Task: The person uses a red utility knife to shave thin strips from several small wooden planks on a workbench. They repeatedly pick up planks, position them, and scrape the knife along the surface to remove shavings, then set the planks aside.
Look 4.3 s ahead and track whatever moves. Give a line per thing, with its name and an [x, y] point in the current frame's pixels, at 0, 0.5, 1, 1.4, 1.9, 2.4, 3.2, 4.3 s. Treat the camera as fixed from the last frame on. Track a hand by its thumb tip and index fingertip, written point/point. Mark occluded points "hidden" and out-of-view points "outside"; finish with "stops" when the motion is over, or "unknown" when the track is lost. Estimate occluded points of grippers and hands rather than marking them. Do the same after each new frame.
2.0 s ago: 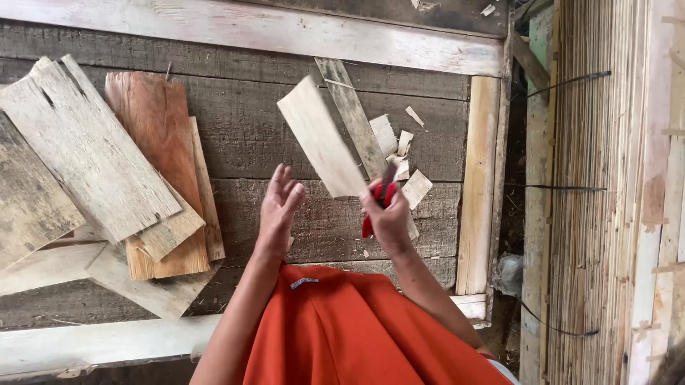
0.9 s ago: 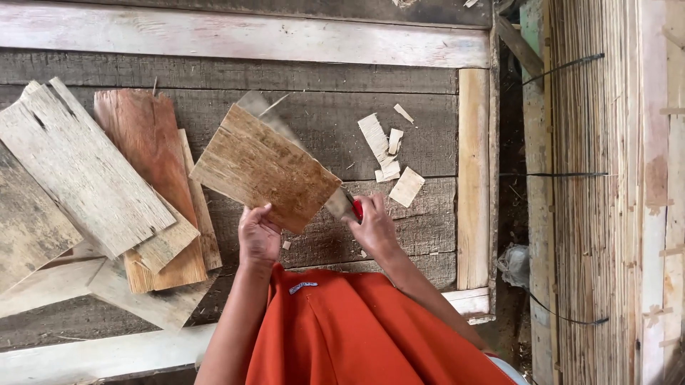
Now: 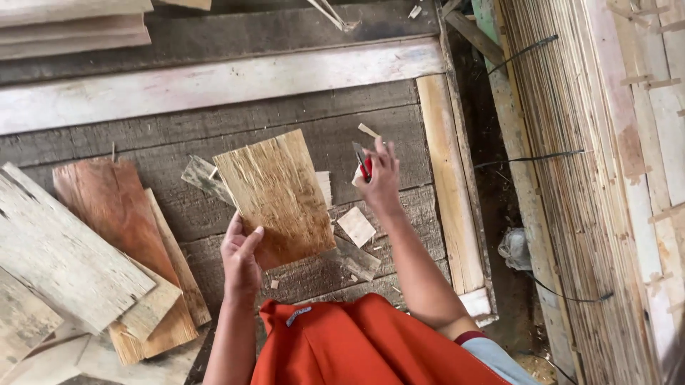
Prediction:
red utility knife: [365, 166] [336, 238] [390, 194] [401, 176] [406, 154] [411, 157] [405, 151] [411, 154]
short pale rectangular veneer sheet: [275, 198] [281, 187] [350, 159] [377, 128] [373, 128] [382, 131] [370, 123] [378, 118]
small curled wood chip: [359, 176] [323, 253] [320, 262] stops
left hand: [261, 231]/[243, 206] [252, 212]/[238, 186] [295, 168]/[269, 136] [341, 149]/[323, 127] [353, 155]/[332, 126] [349, 136]/[339, 122] [348, 155]/[330, 122] [354, 153]/[340, 117]
right hand: [360, 181]/[362, 153] [324, 255]/[314, 223] [375, 181]/[384, 185] [391, 160]/[392, 165] [400, 158]/[410, 139] [402, 156]/[415, 140] stops

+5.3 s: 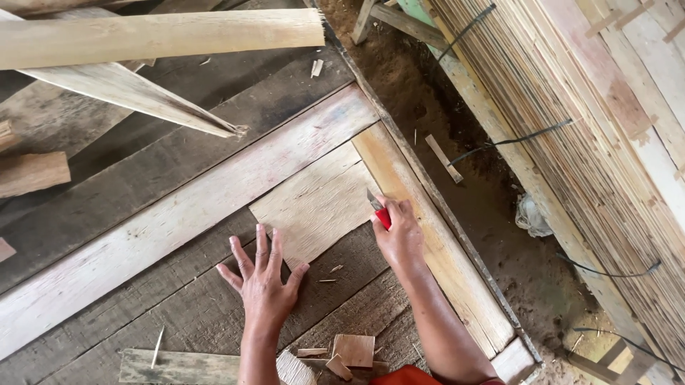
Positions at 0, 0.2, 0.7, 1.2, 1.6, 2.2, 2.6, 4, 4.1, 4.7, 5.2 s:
red utility knife: [382, 216] [382, 217] [369, 211] [357, 209] [354, 277] [339, 362] [327, 380] outside outside [392, 376] [389, 381]
narrow gray wooden strip: [227, 369] [227, 369] [227, 369] [227, 369] [227, 369] [227, 369] [227, 369] outside outside [379, 346] [375, 349]
cracked weathered veneer plank: hidden hidden hidden hidden outside outside outside outside outside outside [266, 347]
small square wood scrap: [353, 350] [353, 350] [353, 350] [353, 350] [353, 350] [337, 377] outside stops
small oblong wood scrap: [294, 370] [294, 370] [294, 370] [294, 370] [294, 370] outside outside stops
left hand: [306, 268]/[275, 230] [305, 267]/[275, 230] [307, 269]/[276, 231] [307, 268]/[276, 228] [258, 318]/[250, 301] outside/[294, 362] outside outside outside outside outside/[213, 383]
right hand: [375, 220]/[382, 198] [376, 221]/[382, 199] [366, 208]/[369, 190] [350, 214]/[359, 187] [344, 288]/[345, 273] [344, 379]/[345, 364] outside/[330, 373] outside outside outside/[387, 362] outside/[389, 347]

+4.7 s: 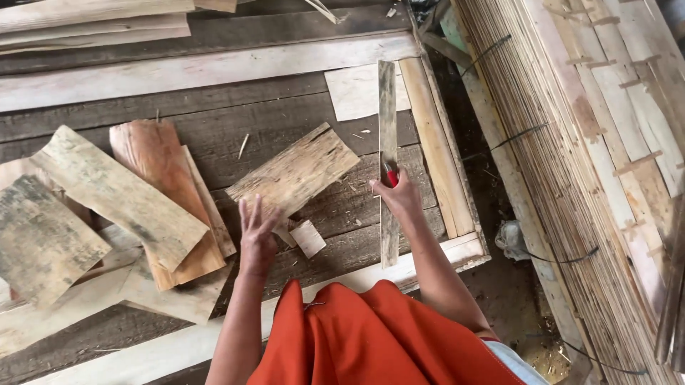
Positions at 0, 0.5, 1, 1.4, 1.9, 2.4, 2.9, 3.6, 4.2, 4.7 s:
red utility knife: [391, 176] [390, 171] [394, 159] [399, 150] [358, 170] [351, 183] [355, 194] [357, 196] [366, 154] [358, 171]
narrow gray wooden strip: [387, 158] [386, 153] [383, 136] [390, 116] [346, 147] [332, 155] [333, 156] stops
cracked weathered veneer plank: [294, 173] [298, 175] [299, 185] [279, 116] [285, 179] [293, 173] stops
left hand: [263, 235]/[282, 211] [267, 196]/[260, 172] [284, 175]/[280, 167] [266, 135]/[259, 128] [308, 194]/[303, 203] [308, 181]/[312, 174] [333, 169]/[317, 145] stops
right hand: [370, 189]/[388, 177] [375, 179]/[394, 158] [382, 164]/[395, 150] [378, 154]/[398, 143] [342, 173]/[355, 160] [339, 188]/[355, 167] [343, 201]/[356, 175] [349, 201]/[356, 180] [359, 155]/[361, 153] [350, 177]/[356, 171]

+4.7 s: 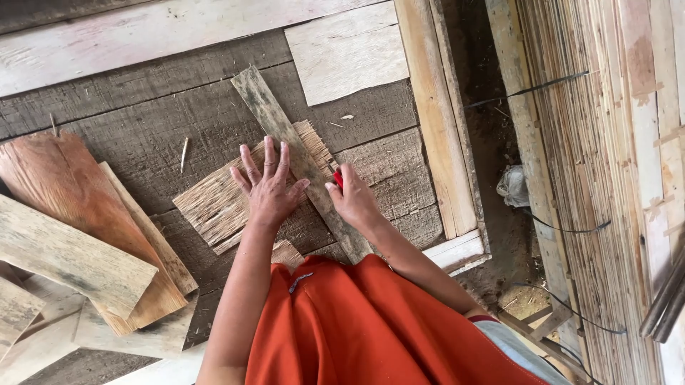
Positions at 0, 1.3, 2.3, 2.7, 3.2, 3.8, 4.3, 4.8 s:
red utility knife: [338, 178] [303, 142] [330, 185] [337, 197] [325, 164] [303, 148] [325, 180] [333, 189]
right hand: [327, 188]/[336, 177] [302, 158]/[304, 148] [331, 194]/[337, 189] [336, 205]/[344, 203] [322, 172]/[330, 171] [304, 159]/[309, 156] [325, 190]/[333, 187] [334, 199]/[341, 200]

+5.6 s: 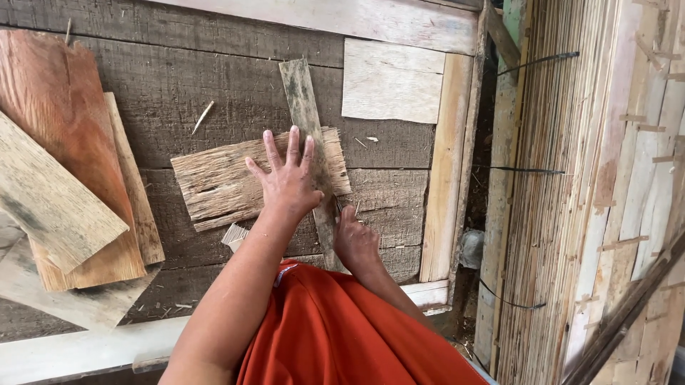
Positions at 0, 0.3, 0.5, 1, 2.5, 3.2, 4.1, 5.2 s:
red utility knife: [338, 213] [338, 218] [342, 216] [322, 139] [334, 186] [339, 214] [341, 220] [337, 200]
right hand: [337, 223]/[347, 218] [338, 228]/[344, 223] [339, 230]/[348, 227] [321, 148]/[326, 146] [333, 198]/[336, 197] [340, 225]/[345, 219] [339, 229]/[343, 226] [335, 210]/[340, 208]

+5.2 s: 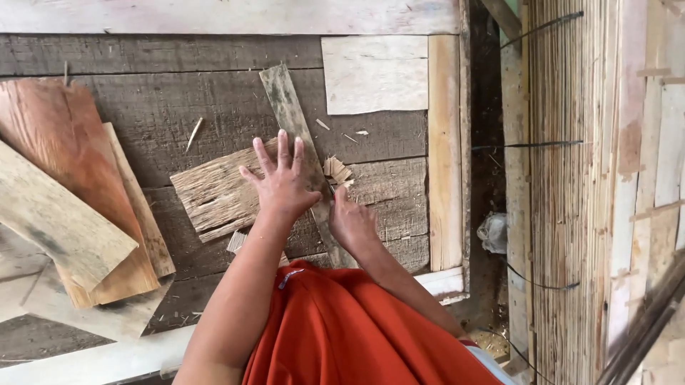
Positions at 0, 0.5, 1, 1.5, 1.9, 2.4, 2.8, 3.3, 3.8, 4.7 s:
red utility knife: [333, 196] [334, 201] [347, 224] [294, 280] stops
narrow gray wooden strip: [307, 168] [310, 167] [311, 174] [308, 184] [299, 184] [278, 190] [287, 207] [287, 207] [280, 198] [253, 205]
cracked weathered veneer plank: [241, 190] [241, 189] [242, 192] [232, 198] [226, 210] [162, 244] [136, 237] [308, 149] [326, 151] [318, 143]
left hand: [319, 200]/[299, 143] [322, 199]/[299, 142] [318, 201]/[300, 147] [278, 185]/[269, 145] [270, 177]/[268, 165] [246, 195]/[244, 193] [185, 181]/[192, 161] [236, 187]/[225, 167] [319, 229]/[325, 218] [301, 207]/[301, 174]
right hand: [334, 206]/[339, 204] [338, 214]/[339, 208] [337, 228]/[343, 227] [332, 202]/[314, 169] [350, 152]/[364, 129] [311, 172]/[299, 157] [289, 203]/[282, 174] [359, 185]/[364, 176] [384, 175]/[391, 161] [366, 189]/[374, 178]

